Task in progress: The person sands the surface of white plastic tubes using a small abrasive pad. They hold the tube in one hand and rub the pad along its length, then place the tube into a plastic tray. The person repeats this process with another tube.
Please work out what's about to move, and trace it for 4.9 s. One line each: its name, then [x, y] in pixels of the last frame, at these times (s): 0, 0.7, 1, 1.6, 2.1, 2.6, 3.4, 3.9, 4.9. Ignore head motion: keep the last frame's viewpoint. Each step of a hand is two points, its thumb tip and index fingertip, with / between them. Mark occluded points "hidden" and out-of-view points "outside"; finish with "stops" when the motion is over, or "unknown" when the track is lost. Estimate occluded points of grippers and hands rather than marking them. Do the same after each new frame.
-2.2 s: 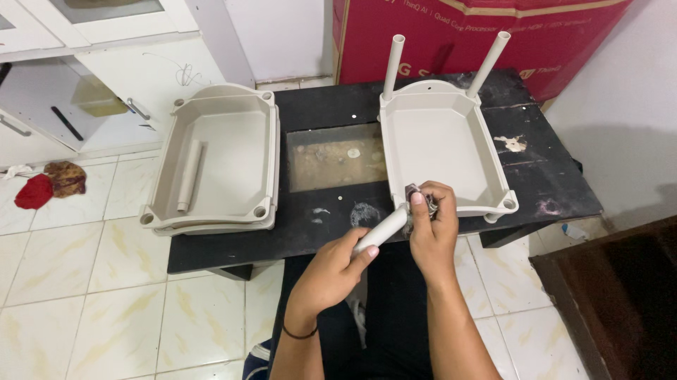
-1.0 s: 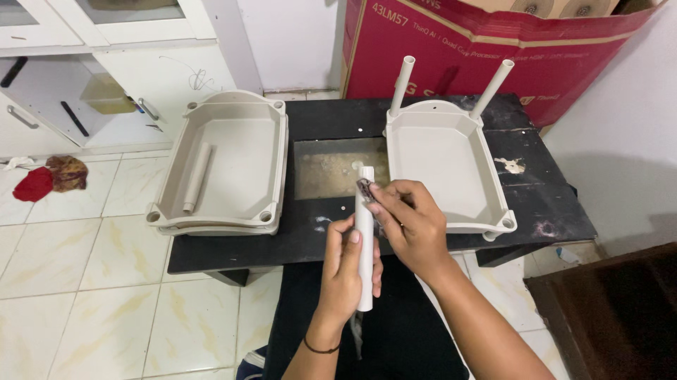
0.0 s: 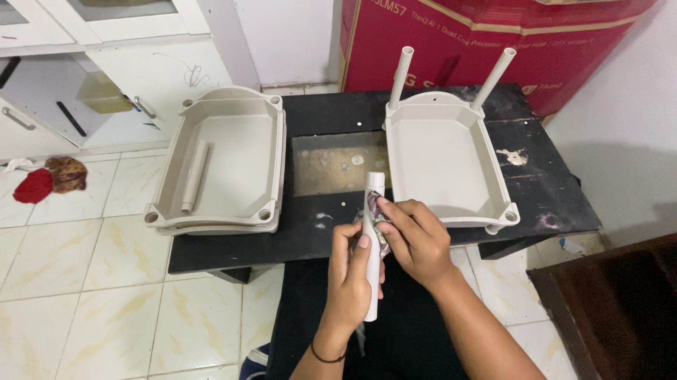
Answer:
white plastic tube: [372, 246] [381, 249] [379, 247] [378, 245] [366, 232] [361, 232] [372, 236] stops
small crumpled patterned abrasive pad: [379, 216] [392, 221] [391, 224] [385, 231] [372, 215] [366, 215] [376, 211] [383, 216] [383, 223]
left hand: [365, 237]/[371, 227] [375, 244]/[382, 234] [371, 242]/[381, 228] [365, 239]/[374, 222] [359, 232]/[358, 202] [351, 230]/[352, 200] [365, 236]/[364, 205] [366, 238]/[366, 206] [368, 238]/[371, 210]
right hand: [379, 221]/[383, 198] [387, 226]/[402, 212] [384, 228]/[399, 213] [378, 227]/[390, 213] [367, 215]/[370, 197] [363, 208]/[366, 190] [376, 203]/[379, 189] [373, 216]/[377, 200] [371, 226]/[377, 211]

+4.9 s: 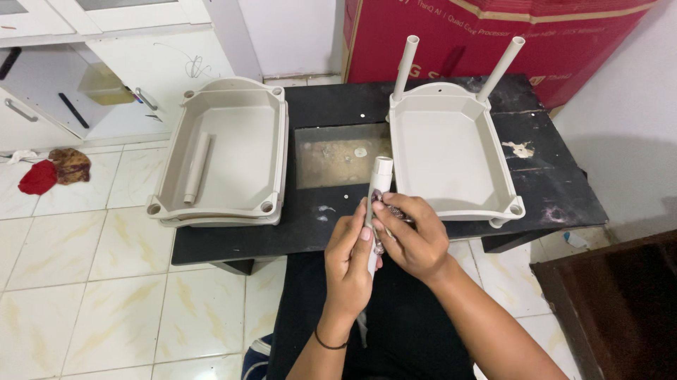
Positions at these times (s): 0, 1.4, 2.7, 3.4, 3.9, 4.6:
small crumpled patterned abrasive pad: [384, 214] [395, 200] [388, 213] [401, 205] [392, 202] [391, 198]
left hand: [368, 229]/[371, 201] [365, 227]/[365, 196] [371, 232]/[381, 206] [376, 232]/[387, 208] [378, 233]/[378, 200] [378, 234]/[376, 198]
right hand: [371, 217]/[378, 202] [411, 190]/[413, 174] [381, 221]/[391, 185] [395, 205]/[405, 190] [392, 209]/[394, 190] [390, 204]/[393, 188]

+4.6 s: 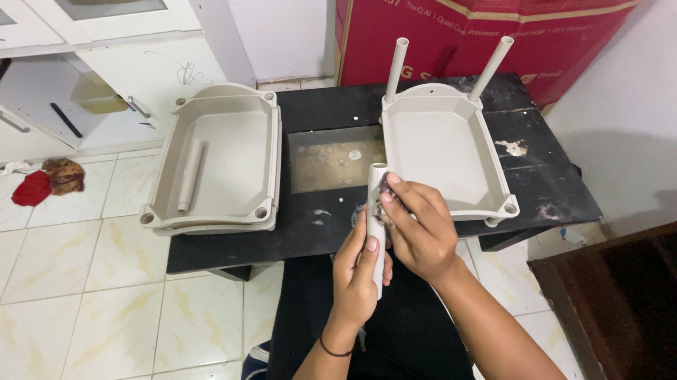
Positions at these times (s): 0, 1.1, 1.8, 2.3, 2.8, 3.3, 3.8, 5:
small crumpled patterned abrasive pad: [384, 201] [378, 205] [380, 207] [385, 192] [379, 203] [388, 193] [385, 204] [397, 192]
left hand: [372, 237]/[370, 201] [372, 236]/[366, 201] [375, 238]/[370, 204] [377, 238]/[374, 207] [382, 240]/[375, 212] [368, 236]/[374, 214] [383, 238]/[369, 201] [392, 242]/[376, 203]
right hand: [383, 207]/[386, 190] [377, 217]/[380, 201] [380, 215]/[379, 201] [394, 201]/[391, 184] [387, 208]/[379, 193] [391, 200]/[393, 185] [386, 208]/[386, 192] [399, 197]/[402, 183]

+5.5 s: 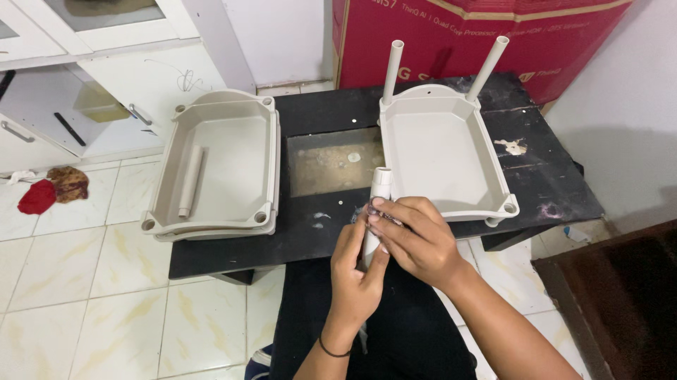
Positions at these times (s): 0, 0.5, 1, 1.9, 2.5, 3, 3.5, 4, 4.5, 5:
small crumpled patterned abrasive pad: [373, 214] [390, 188] [383, 203] [378, 208] [379, 205] [378, 209] [384, 203] [383, 204] [378, 203] [383, 196]
left hand: [386, 242]/[368, 204] [392, 244]/[375, 207] [390, 244]/[372, 209] [376, 245]/[366, 209] [378, 244]/[365, 208] [391, 246]/[365, 208] [367, 239]/[367, 210] [367, 240]/[366, 212] [373, 237]/[379, 218] [380, 242]/[377, 219]
right hand: [374, 225]/[375, 211] [391, 198]/[393, 183] [386, 210]/[384, 197] [379, 215]/[379, 201] [384, 213]/[383, 199] [381, 220]/[387, 202] [383, 214]/[386, 198] [379, 219]/[381, 202] [380, 217]/[384, 199] [387, 208]/[386, 192]

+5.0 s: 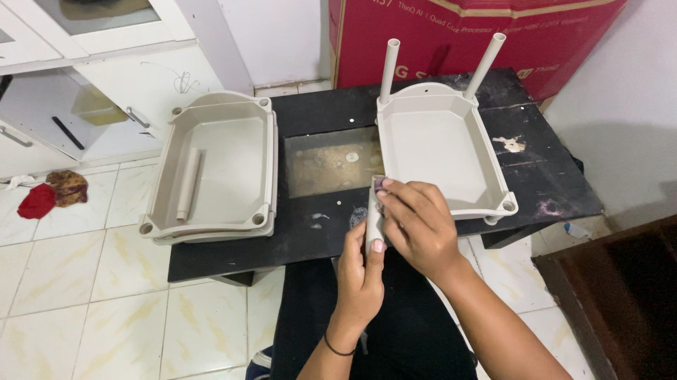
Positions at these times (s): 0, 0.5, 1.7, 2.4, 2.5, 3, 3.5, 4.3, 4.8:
white plastic tube: [374, 236] [371, 236] [366, 238] [365, 242] [361, 240] [354, 234] [341, 226] [329, 214] [346, 205]
small crumpled patterned abrasive pad: [380, 196] [377, 191] [370, 198] [360, 213] [357, 219] [377, 214] [371, 220] [364, 225] [360, 230]
left hand: [377, 242]/[375, 219] [376, 242]/[371, 220] [365, 232]/[372, 219] [352, 227]/[378, 225] [349, 228]/[372, 216] [340, 222]/[351, 203] [332, 226]/[366, 223] [342, 219]/[342, 224] [357, 215]/[349, 202]
right hand: [384, 208]/[383, 192] [383, 209]/[381, 192] [378, 212]/[371, 197] [365, 222]/[360, 208] [363, 229]/[356, 216] [379, 217]/[375, 203] [377, 223]/[369, 211] [365, 231]/[363, 219] [379, 224]/[374, 216]

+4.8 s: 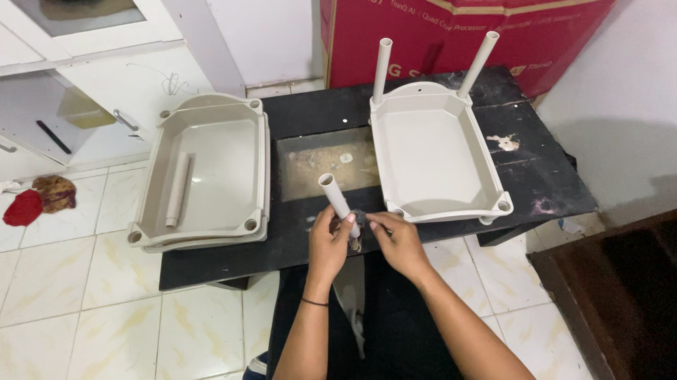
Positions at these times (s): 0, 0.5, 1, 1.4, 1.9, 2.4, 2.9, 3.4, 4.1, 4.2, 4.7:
white plastic tube: [341, 206] [396, 187] [407, 189] stops
left hand: [352, 216]/[344, 203] [404, 200]/[398, 184] [413, 204]/[406, 191] [415, 206]/[407, 192] [420, 165]/[415, 190] [424, 168]/[414, 191] [425, 166]/[417, 190] [417, 164]/[418, 185] [421, 163]/[426, 174] [431, 186]/[421, 170] [421, 193]/[409, 174]
right hand: [374, 225]/[369, 216] [440, 206]/[436, 196] [439, 209]/[437, 203] [436, 225]/[444, 203] [429, 221]/[442, 218] stops

